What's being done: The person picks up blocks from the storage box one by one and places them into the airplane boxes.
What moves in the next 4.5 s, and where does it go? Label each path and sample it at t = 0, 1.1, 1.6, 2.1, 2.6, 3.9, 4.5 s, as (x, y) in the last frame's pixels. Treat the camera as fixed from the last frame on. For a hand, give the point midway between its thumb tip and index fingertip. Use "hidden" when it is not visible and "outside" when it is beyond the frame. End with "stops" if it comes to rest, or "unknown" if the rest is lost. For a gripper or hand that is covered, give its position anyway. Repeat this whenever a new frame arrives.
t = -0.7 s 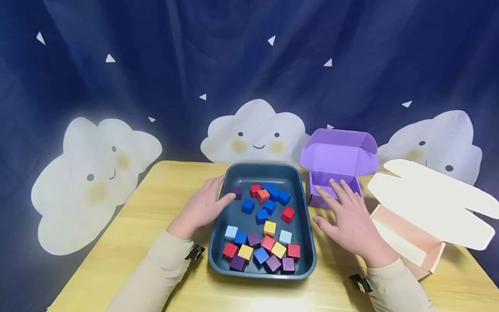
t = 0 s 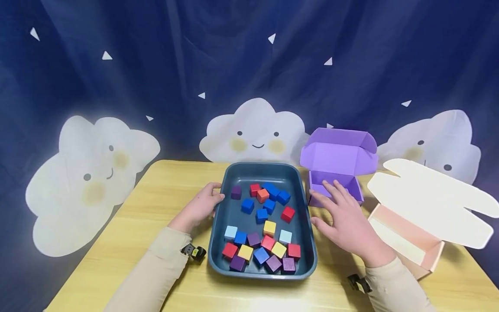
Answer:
blue wooden cube: (270, 206) (270, 206) (270, 206) (273, 208) (290, 176) (316, 181) (315, 184)
right hand: (311, 207) (258, 190) (260, 207) (269, 214) (287, 175) (315, 180) (313, 175)

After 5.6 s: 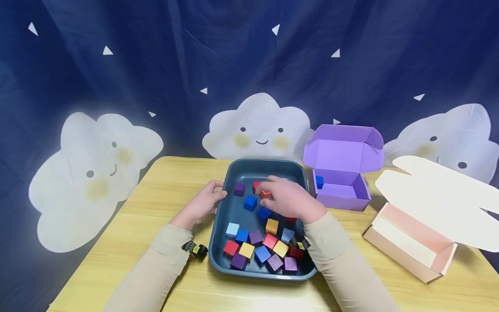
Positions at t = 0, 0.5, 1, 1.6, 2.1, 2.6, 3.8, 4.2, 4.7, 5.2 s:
blue wooden cube: (264, 212) (264, 214) (269, 219) (287, 183) (323, 171) (329, 178) (326, 182) stops
right hand: (257, 200) (257, 218) (267, 222) (280, 182) (322, 167) (329, 177) (327, 179) (321, 169) (269, 192) (245, 235)

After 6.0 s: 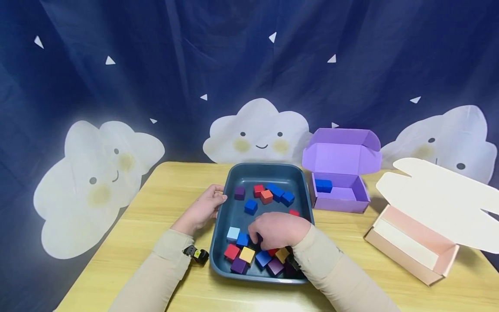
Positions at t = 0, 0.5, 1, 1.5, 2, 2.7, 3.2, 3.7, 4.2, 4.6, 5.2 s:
purple wooden cube: (258, 239) (276, 199) (318, 181) (321, 184) (319, 190) stops
red wooden cube: (272, 252) (272, 252) (272, 252) (272, 252) (272, 252) (272, 252) (272, 252) (272, 252) (272, 252) (274, 242) (276, 227)
right hand: (258, 245) (271, 201) (317, 178) (322, 184) (318, 188) (319, 189) (310, 182) (278, 202) (253, 238) (260, 250) (263, 252)

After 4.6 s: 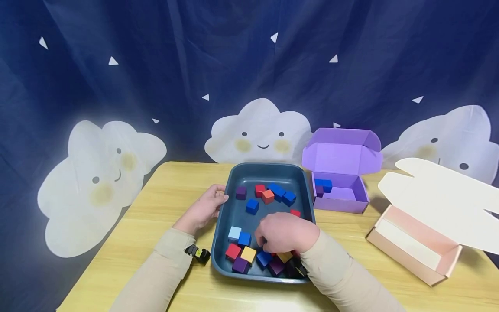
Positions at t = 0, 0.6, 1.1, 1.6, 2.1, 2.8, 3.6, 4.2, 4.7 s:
red wooden cube: (274, 240) (276, 227) (279, 215) (319, 186) (321, 192) (319, 194) stops
orange wooden cube: (268, 196) (268, 196) (268, 196) (268, 196) (268, 196) (268, 196) (268, 196) (266, 199) (270, 207)
right hand: (261, 250) (264, 251) (273, 220) (316, 183) (319, 190) (318, 193) (285, 192) (262, 204) (266, 208)

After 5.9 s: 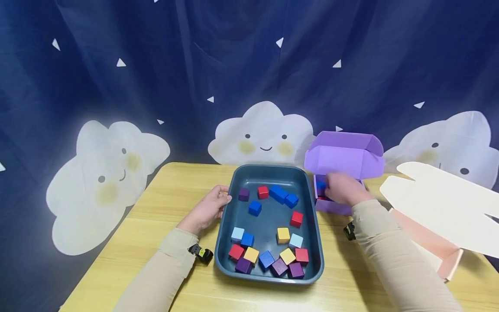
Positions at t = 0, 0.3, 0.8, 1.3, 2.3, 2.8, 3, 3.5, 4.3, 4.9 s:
blue wooden cube: (255, 208) (255, 208) (255, 208) (255, 208) (255, 208) (255, 208) (255, 208) (255, 208) (255, 213) (300, 186)
right hand: (329, 189) (328, 190) (325, 191) (327, 196) (326, 202) (326, 205) (324, 201) (282, 192) (257, 222) (296, 191)

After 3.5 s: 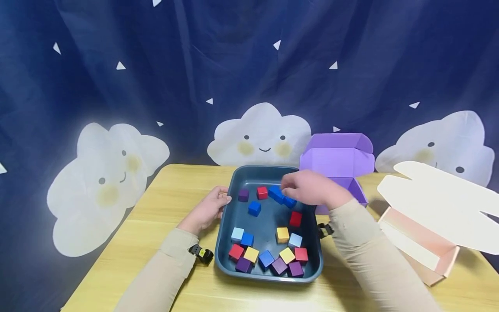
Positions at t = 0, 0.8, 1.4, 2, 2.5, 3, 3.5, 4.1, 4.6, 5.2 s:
blue wooden cube: (254, 208) (255, 213) (298, 186) (327, 199) stops
red wooden cube: (262, 192) (262, 192) (262, 192) (262, 192) (262, 192) (262, 192) (262, 192) (260, 197) (259, 205) (271, 194)
right hand: (281, 192) (256, 222) (295, 191) (326, 199) (325, 196) (319, 189) (280, 186) (253, 199) (260, 208) (268, 199)

